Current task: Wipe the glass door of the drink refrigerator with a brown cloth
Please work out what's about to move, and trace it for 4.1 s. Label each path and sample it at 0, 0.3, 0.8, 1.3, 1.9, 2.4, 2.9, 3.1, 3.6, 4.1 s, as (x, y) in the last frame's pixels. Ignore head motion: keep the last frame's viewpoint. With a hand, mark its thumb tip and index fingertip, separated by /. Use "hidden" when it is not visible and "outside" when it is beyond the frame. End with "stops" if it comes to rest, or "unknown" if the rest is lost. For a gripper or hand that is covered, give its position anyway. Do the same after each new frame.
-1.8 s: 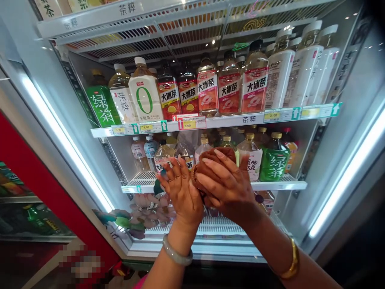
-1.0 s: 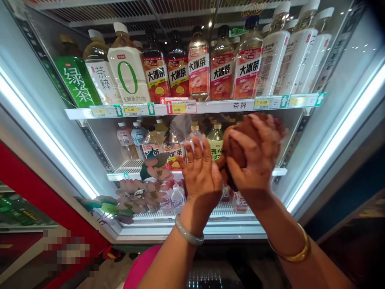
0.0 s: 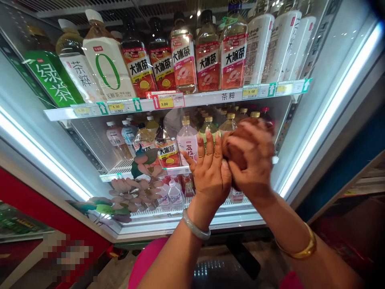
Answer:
brown cloth: (247, 144) (269, 150) (279, 149) (289, 150) (293, 157) (293, 163) (282, 169) (297, 162) (289, 168) (258, 173)
left hand: (220, 163)/(217, 135) (221, 163)/(220, 135) (239, 169)/(240, 142) (243, 171)/(246, 144) (245, 170)/(247, 144) (249, 175)/(253, 149) (253, 184)/(257, 159) (254, 184)/(258, 159) (254, 185)/(257, 160) (233, 186)/(237, 163)
right hand: (233, 155)/(233, 141) (254, 154)/(260, 139) (258, 155)/(269, 137) (275, 152)/(295, 133) (279, 160)/(306, 139) (280, 166)/(303, 149) (271, 174)/(281, 159) (290, 166)/(317, 144) (278, 172)/(298, 155) (245, 182)/(246, 171)

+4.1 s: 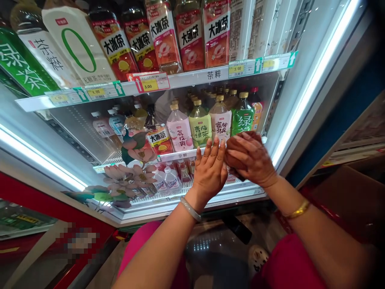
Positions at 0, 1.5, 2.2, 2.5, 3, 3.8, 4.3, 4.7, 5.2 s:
brown cloth: (244, 150) (215, 153) (235, 150) (217, 160) (224, 162) (247, 156) (241, 159) (239, 160) (250, 156)
left hand: (221, 164)/(223, 141) (200, 166)/(195, 143) (194, 169)/(190, 147) (195, 169)/(192, 148) (206, 174)/(207, 155) (211, 175)/(212, 154) (210, 171)/(216, 152) (221, 167)/(226, 149) (236, 171)/(237, 150)
right hand: (233, 160)/(232, 149) (207, 165)/(201, 158) (224, 157)/(223, 145) (212, 170)/(206, 164) (217, 170)/(212, 161) (238, 165)/(236, 156) (238, 170)/(231, 163) (236, 172)/(227, 164) (243, 167)/(240, 154)

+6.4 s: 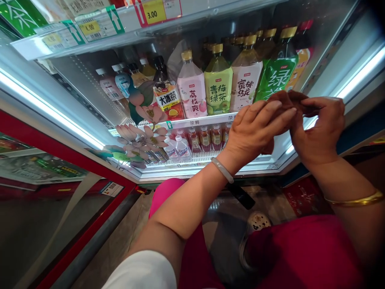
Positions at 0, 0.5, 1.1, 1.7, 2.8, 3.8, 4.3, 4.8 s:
brown cloth: (286, 108) (277, 105) (271, 110) (259, 101) (275, 128) (294, 116) (296, 103) (282, 95)
left hand: (278, 124)/(283, 110) (272, 118)/(277, 101) (255, 124)/(280, 106) (259, 118)/(279, 97) (265, 136)/(286, 126) (288, 126)/(313, 111) (287, 116)/(309, 95) (275, 110)/(300, 87)
right hand: (293, 117)/(302, 101) (268, 131)/(288, 100) (263, 126)/(281, 100) (265, 124)/(285, 95) (281, 118)/(296, 91) (300, 115)/(322, 85) (300, 114)/(326, 85) (292, 111)/(322, 80)

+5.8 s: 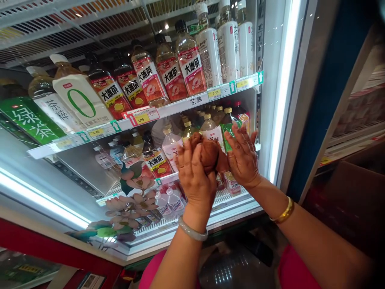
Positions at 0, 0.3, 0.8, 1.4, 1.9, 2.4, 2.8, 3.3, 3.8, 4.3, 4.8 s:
brown cloth: (206, 154) (216, 157) (220, 158) (193, 153) (204, 154) (218, 158) (210, 149) (214, 156) (211, 153) (207, 167) (203, 172)
left hand: (206, 166)/(201, 144) (234, 171)/(229, 152) (219, 164)/(230, 153) (200, 159)/(205, 146) (212, 160)/(218, 150) (220, 166)/(229, 160) (219, 160)/(227, 154) (220, 166)/(227, 155) (220, 164)/(225, 151) (213, 172)/(215, 162) (210, 175)/(210, 166)
right hand: (228, 152)/(225, 133) (223, 153)/(218, 137) (218, 151)/(220, 134) (223, 149)/(221, 133) (223, 149)/(220, 134) (222, 150)/(216, 134) (224, 150)/(219, 135) (223, 153)/(219, 137) stops

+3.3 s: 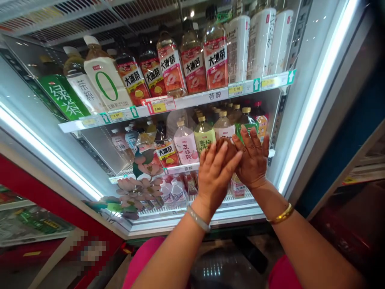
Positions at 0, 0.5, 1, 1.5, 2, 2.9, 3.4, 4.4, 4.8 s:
brown cloth: (225, 154) (223, 151) (216, 164) (212, 169) (214, 174) (186, 170) (193, 174) (200, 173) (175, 171)
left hand: (229, 166)/(239, 155) (230, 163)/(238, 152) (221, 170)/(226, 161) (217, 172)/(220, 163) (217, 177)/(222, 170) (193, 173)/(195, 165) (198, 178)/(198, 168) (203, 179)/(203, 168) (173, 177)/(164, 159)
right hand: (235, 153)/(234, 136) (234, 153)/(234, 136) (234, 153)/(234, 136) (234, 153)/(234, 137) (234, 152)/(233, 136) (213, 160)/(216, 143) (213, 161)/(215, 143) stops

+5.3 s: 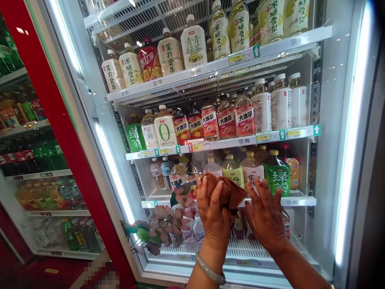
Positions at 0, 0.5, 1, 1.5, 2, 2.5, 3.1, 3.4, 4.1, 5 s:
brown cloth: (224, 193) (231, 197) (233, 193) (234, 176) (224, 159) (236, 156) (216, 114) (233, 133) (234, 148) (234, 134)
left hand: (215, 202)/(220, 184) (226, 205)/(231, 188) (242, 201)/(239, 187) (235, 181)/(238, 169) (224, 164)/(226, 151) (235, 146)/(232, 135) (222, 125)/(225, 110) (236, 147)/(243, 137) (234, 159)/(241, 153) (229, 148)/(235, 143)
right hand: (248, 201)/(249, 185) (248, 203)/(249, 187) (251, 204)/(250, 187) (251, 191)/(251, 175) (249, 170)/(239, 157) (244, 141)/(232, 129) (248, 139)/(235, 122) (245, 142)/(234, 127) (245, 143)/(235, 124) (245, 143)/(233, 129)

